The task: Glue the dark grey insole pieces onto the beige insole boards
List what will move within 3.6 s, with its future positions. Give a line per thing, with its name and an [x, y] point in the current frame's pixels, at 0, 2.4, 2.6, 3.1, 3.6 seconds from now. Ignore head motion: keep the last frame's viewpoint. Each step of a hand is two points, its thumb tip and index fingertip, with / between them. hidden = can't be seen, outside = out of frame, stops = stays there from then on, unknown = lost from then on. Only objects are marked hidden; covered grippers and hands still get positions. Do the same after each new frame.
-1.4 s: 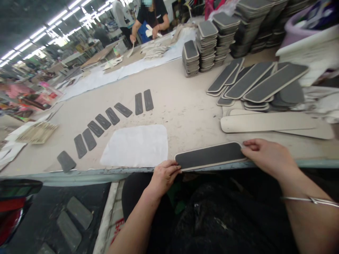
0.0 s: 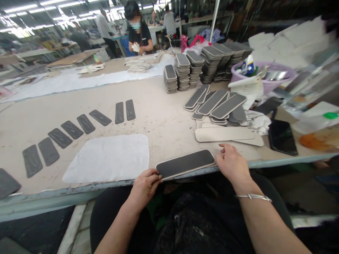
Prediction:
beige insole board: [185, 166] hidden [186, 159] [183, 161] [182, 159]

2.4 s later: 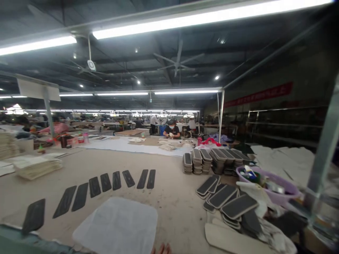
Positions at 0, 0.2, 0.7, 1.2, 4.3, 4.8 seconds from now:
dark grey insole piece: hidden outside outside outside [221, 186] [221, 186]
beige insole board: hidden outside outside outside [221, 187] [221, 187]

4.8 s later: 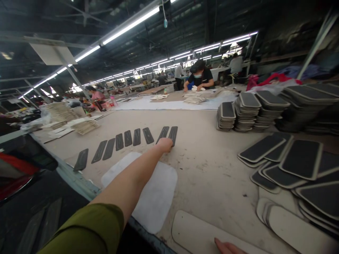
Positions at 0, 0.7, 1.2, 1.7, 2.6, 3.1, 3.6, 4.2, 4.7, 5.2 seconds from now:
dark grey insole piece: [173, 135] [191, 153] [230, 253] outside outside outside outside [223, 252] outside outside
left hand: [172, 148]/[170, 146] [174, 154]/[174, 154] [174, 217]/[173, 213] [181, 221]/[175, 220] [179, 221]/[176, 222] [180, 224]/[178, 210] [179, 218]/[181, 213] [178, 215]/[181, 209] stops

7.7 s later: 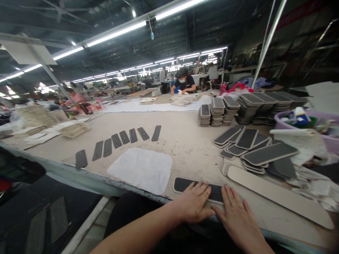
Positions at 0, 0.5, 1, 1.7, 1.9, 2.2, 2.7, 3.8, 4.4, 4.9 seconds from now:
dark grey insole piece: [202, 190] [200, 189] [197, 188] [197, 202] [194, 202] [200, 149] [236, 139] stops
beige insole board: [202, 192] [200, 190] [197, 190] [198, 203] [194, 203] [200, 151] [236, 140] stops
dark grey insole piece: [156, 133] [156, 133] [156, 133] [156, 133] [156, 133] [156, 133] [156, 133] [156, 133] [157, 132] [170, 145]
beige insole board: [276, 195] [276, 195] [276, 195] [276, 195] [276, 195] [276, 195] [281, 193] hidden hidden [200, 190]
left hand: [212, 211]/[210, 187] [182, 195]/[185, 180] [184, 191]/[185, 180] [193, 203]/[194, 211] [191, 196]/[194, 201] [208, 147]/[207, 148] [249, 183]/[255, 169] [165, 149]/[164, 150] [156, 142]/[155, 141] [163, 145]/[163, 145]
right hand: [215, 207]/[222, 189] [214, 205]/[222, 187] [229, 193]/[236, 181] [244, 186]/[235, 193] [245, 186]/[234, 186] [226, 194]/[224, 190] [218, 203]/[215, 198] unknown

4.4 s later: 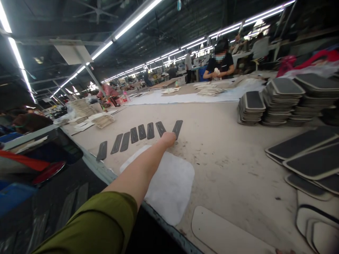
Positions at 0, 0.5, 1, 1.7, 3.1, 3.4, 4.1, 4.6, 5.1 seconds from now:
dark grey insole piece: [177, 129] [194, 153] [259, 239] [249, 249] [249, 253] outside outside [246, 247] outside
left hand: [175, 142]/[174, 141] [182, 156]/[182, 156] [203, 222]/[202, 217] [198, 214]/[193, 215] [198, 220]/[199, 223] [199, 221]/[199, 224] [198, 221]/[200, 222] [197, 219]/[198, 215] outside

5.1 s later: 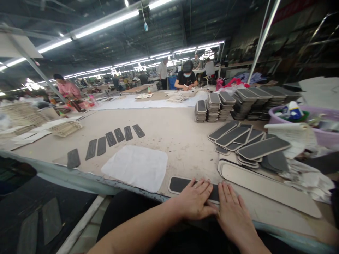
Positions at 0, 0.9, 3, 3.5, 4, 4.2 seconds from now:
dark grey insole piece: [197, 190] [189, 186] hidden hidden [228, 134] [228, 134]
beige insole board: [197, 191] [193, 188] hidden hidden [228, 135] [228, 135]
dark grey insole piece: [138, 131] [138, 131] [138, 131] [138, 129] [150, 135] [163, 154]
beige insole board: [269, 188] [269, 188] hidden hidden [192, 201] [189, 196]
left hand: [215, 212]/[212, 185] [188, 194]/[185, 186] [144, 139]/[143, 139] [144, 137]/[142, 135] [145, 136]/[145, 136] [148, 151]/[149, 151]
right hand: [210, 202]/[219, 185] [221, 189]/[217, 178] unknown

